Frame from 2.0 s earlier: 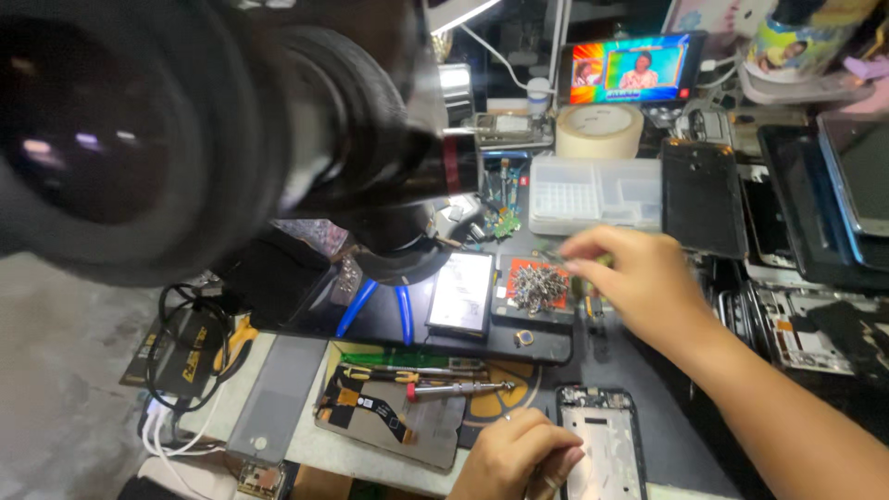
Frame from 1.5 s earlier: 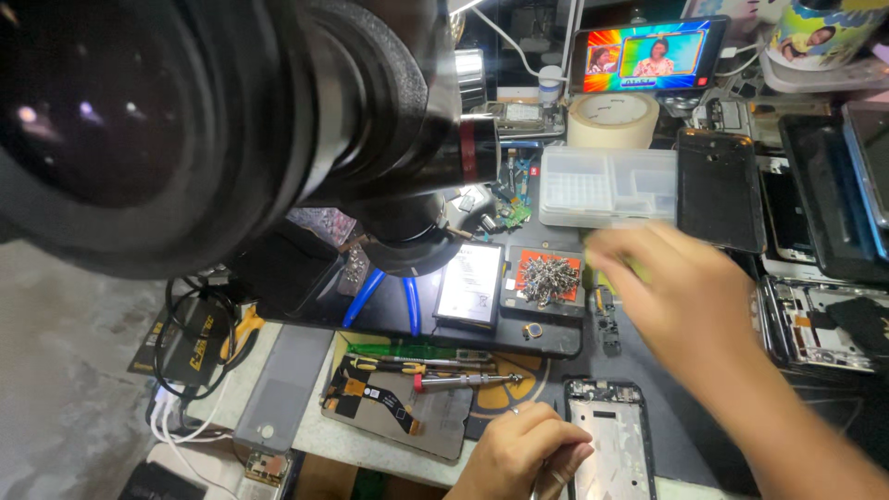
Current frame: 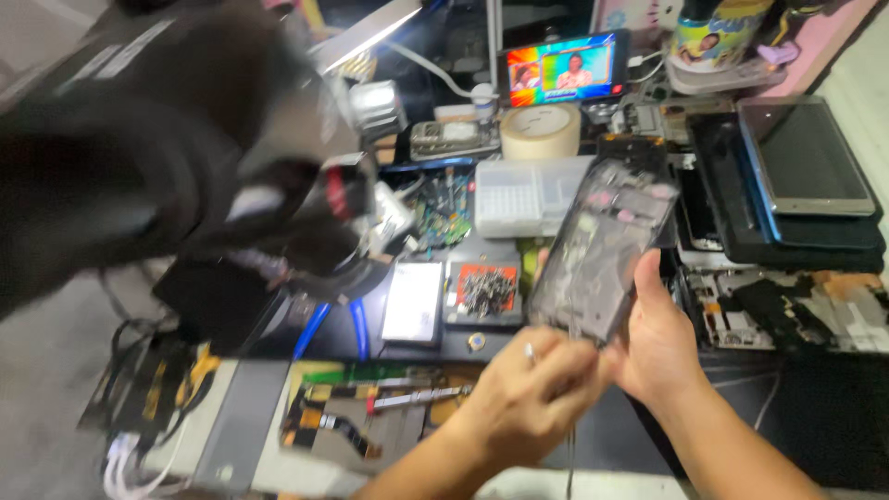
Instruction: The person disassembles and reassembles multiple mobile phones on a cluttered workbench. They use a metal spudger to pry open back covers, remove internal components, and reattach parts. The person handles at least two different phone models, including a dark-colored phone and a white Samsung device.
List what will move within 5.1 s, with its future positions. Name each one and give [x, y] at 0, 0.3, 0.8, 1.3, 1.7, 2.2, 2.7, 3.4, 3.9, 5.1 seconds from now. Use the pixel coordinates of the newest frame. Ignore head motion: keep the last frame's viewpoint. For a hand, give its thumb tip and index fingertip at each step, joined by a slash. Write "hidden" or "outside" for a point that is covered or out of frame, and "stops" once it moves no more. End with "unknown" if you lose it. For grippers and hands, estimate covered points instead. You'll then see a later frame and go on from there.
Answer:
phone midframe chassis: [603, 253] [600, 271] [582, 276] [591, 279] [588, 282] [586, 285] [592, 289] [594, 292] [599, 283] [566, 312]
metal spudger: [571, 451] [561, 390] [539, 339] [542, 397] [532, 398] hidden hidden hidden hidden [567, 400]
left hand: [590, 400]/[614, 364] [591, 386]/[603, 369] [575, 390]/[591, 365] [572, 374]/[560, 368] [579, 376]/[552, 354] [596, 388]/[564, 369] [594, 391]/[573, 379] [603, 387]/[573, 377] [608, 398]/[577, 380] [597, 376]/[570, 373]
right hand: [658, 250]/[574, 237] [668, 256]/[571, 255] [642, 257]/[556, 260] [647, 254]/[564, 262] [649, 254]/[563, 262] [651, 259]/[559, 262] [652, 262]/[561, 264] [658, 262]/[554, 279] [657, 256]/[566, 262] [595, 303]/[576, 285]

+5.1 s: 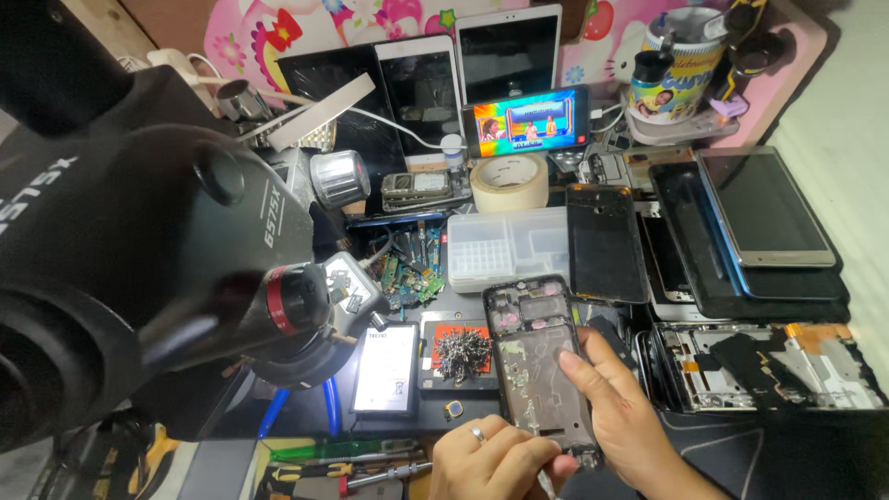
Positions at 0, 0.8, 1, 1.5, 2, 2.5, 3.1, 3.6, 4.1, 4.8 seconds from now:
phone midframe chassis: [542, 369] [549, 377] [546, 377] [550, 386] [544, 389] [546, 394] [536, 388] [537, 361] [545, 312] [514, 305]
metal spudger: [545, 481] [554, 478] [555, 477] [505, 403] [490, 351] [476, 346] [466, 338] [473, 340] [474, 340] [455, 334]
left hand: [575, 451]/[547, 448] [575, 444]/[549, 450] [575, 442]/[549, 452] [519, 418]/[511, 408] [503, 389]/[474, 337] [496, 383]/[481, 338] [486, 375]/[472, 334] [496, 374]/[501, 370] [500, 373]/[505, 366] [482, 366]/[488, 366]
right hand: [571, 357]/[552, 336] [584, 342]/[560, 353] [580, 342]/[557, 359] [581, 343]/[564, 365] [581, 351]/[554, 359] [596, 337]/[555, 353] [579, 350]/[550, 351] [576, 332]/[555, 336] [596, 329]/[570, 323] [567, 357]/[542, 323]

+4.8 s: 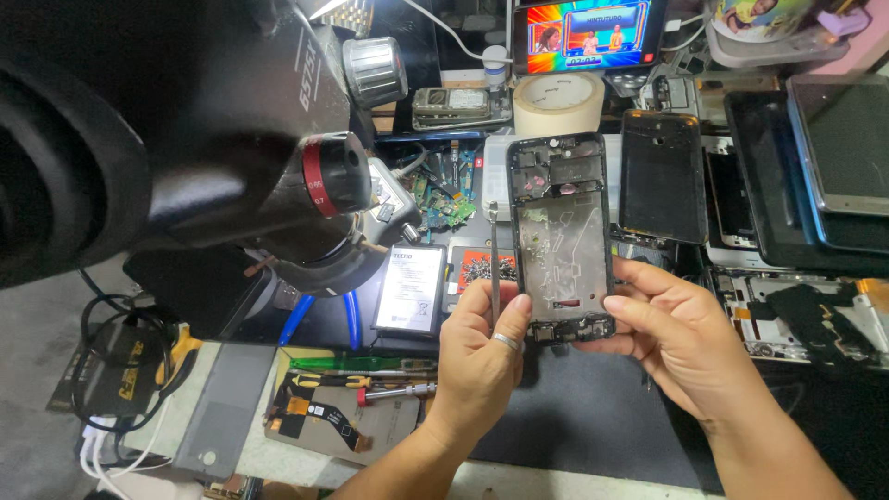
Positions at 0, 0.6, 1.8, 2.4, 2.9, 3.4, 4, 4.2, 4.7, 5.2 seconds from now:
phone midframe chassis: [561, 239] [559, 241] [544, 238] [553, 234] [551, 239] [567, 229] [569, 233] [566, 241] [586, 247] [611, 268]
metal spudger: [495, 264] [489, 264] [597, 331] [602, 334] [599, 330] [511, 300] [505, 272] [497, 269] [561, 294] [506, 310]
left hand: [522, 299]/[526, 300] [518, 300]/[521, 296] [555, 349]/[556, 331] [556, 349]/[557, 328] [551, 351]/[558, 326] [526, 318]/[506, 272] [522, 311]/[521, 270] [518, 306]/[523, 281] [574, 361]/[560, 322] [536, 339]/[548, 328]
right hand: [613, 299]/[587, 263] [610, 310]/[594, 252] [590, 321]/[590, 258] [592, 322]/[595, 254] [600, 315]/[587, 263] [609, 304]/[602, 246] [610, 306]/[599, 253] [610, 309]/[595, 256] [602, 350]/[598, 248] [667, 271]/[564, 269]

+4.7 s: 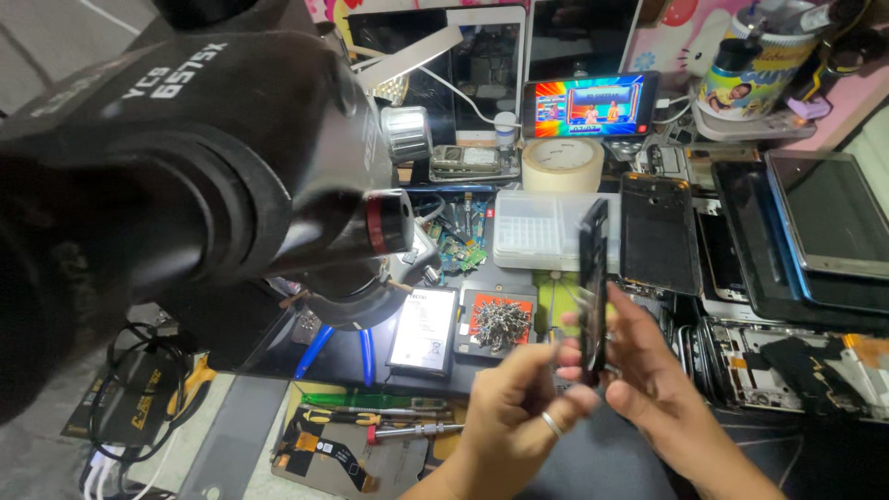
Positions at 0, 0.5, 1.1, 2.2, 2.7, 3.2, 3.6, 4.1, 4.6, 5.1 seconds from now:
phone midframe chassis: [594, 292] [617, 312] [617, 314] [649, 302] [650, 306] [649, 308] [648, 311] [653, 315] [654, 312] [601, 355]
metal spudger: [572, 333] [522, 347] [531, 345] [526, 429] [533, 423] [539, 433] [543, 434] [549, 440] [551, 441] [535, 437]
left hand: [585, 397]/[571, 360] [550, 375]/[561, 364] [544, 378]/[569, 374] [581, 383]/[571, 369] [579, 376]/[564, 367] [583, 379]/[571, 369] [583, 380]/[574, 373] [584, 382]/[576, 374] [584, 382]/[580, 373] [556, 360]/[554, 355]
right hand: [611, 387]/[605, 293] [668, 316]/[574, 311] [667, 319]/[589, 308] [693, 314]/[614, 298] [702, 321]/[616, 301] [700, 323]/[613, 306] [697, 325]/[612, 309] [695, 333]/[613, 312] [697, 329]/[616, 306] [643, 385]/[596, 363]

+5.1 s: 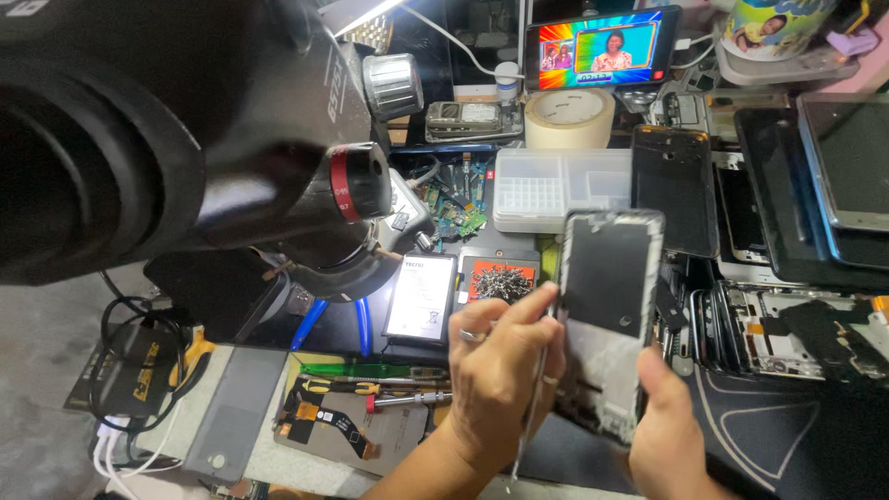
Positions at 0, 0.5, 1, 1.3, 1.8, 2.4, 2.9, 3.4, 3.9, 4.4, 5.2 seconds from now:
phone midframe chassis: [606, 322] [604, 321] [646, 287] [621, 292] [608, 303] [645, 350] [627, 332] [636, 321] [606, 343] [589, 353] [576, 369]
metal spudger: [531, 410] [541, 411] [690, 438] [786, 456] outside [791, 428] [645, 482] [578, 455] [603, 432] [575, 412] [573, 382]
black plastic motherboard cover: [828, 333] [828, 333] [828, 333] [828, 333] [831, 320] [668, 239] [606, 321] [567, 309] [591, 316] [589, 346] [578, 305]
left hand: [555, 329]/[551, 324] [562, 338]/[560, 342] [619, 380]/[588, 372] [667, 406]/[643, 389] [888, 411]/[888, 372] [717, 326]/[713, 298] [596, 397]/[590, 379] [551, 370]/[533, 367] [584, 368]/[596, 341] [557, 353]/[574, 318] [560, 334]/[553, 289]
right hand: [650, 353]/[600, 331] [649, 345]/[602, 335] [661, 321]/[617, 279] [607, 338]/[608, 268] [602, 319]/[604, 264] [660, 304]/[604, 289] [700, 297]/[575, 297] [628, 324]/[632, 290] [610, 320]/[598, 291] [598, 330]/[584, 296] [623, 316]/[575, 304]

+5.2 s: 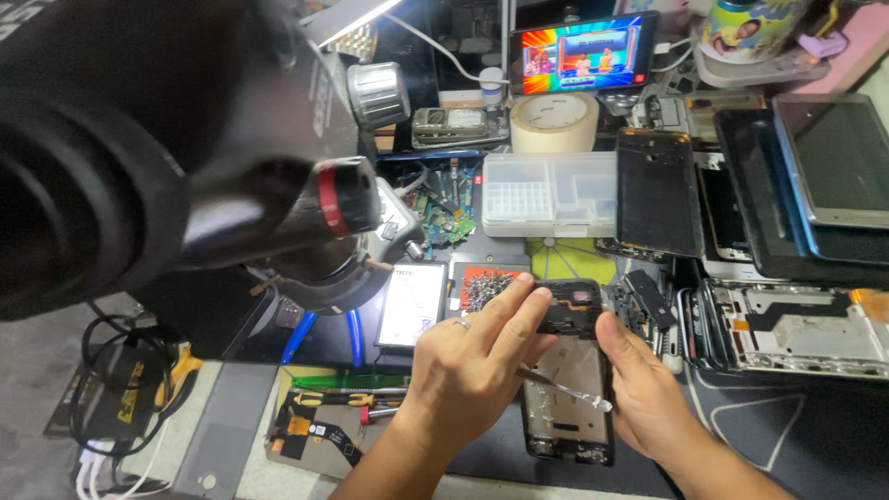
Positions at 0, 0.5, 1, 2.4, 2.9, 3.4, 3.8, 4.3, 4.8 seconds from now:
phone midframe chassis: [567, 372] [589, 373] [576, 382] [552, 389] [546, 403] [523, 388] [533, 386] [533, 386] [545, 381]
metal spudger: [563, 387] [509, 346] [466, 313] [491, 315] [558, 364] [503, 320] [484, 317] [463, 302] [479, 305]
black plastic motherboard cover: [567, 308] [565, 318] [559, 325] [560, 322] [550, 317] [497, 289] [535, 315] [554, 308] [554, 314]
left hand: [549, 338]/[540, 294] [533, 318]/[521, 279] [521, 321]/[523, 302] [541, 342]/[517, 284] [539, 364]/[539, 307] [495, 319]/[461, 247] [520, 312]/[497, 305] [514, 312]/[508, 309] [524, 320]/[507, 322]
right hand: [611, 317]/[564, 307] [609, 329]/[570, 320] [605, 323]/[568, 303] [614, 303]/[574, 288] [597, 298]/[560, 285] [593, 320]/[575, 290] [588, 323]/[574, 295] [599, 319]/[592, 281] [594, 323]/[588, 284]

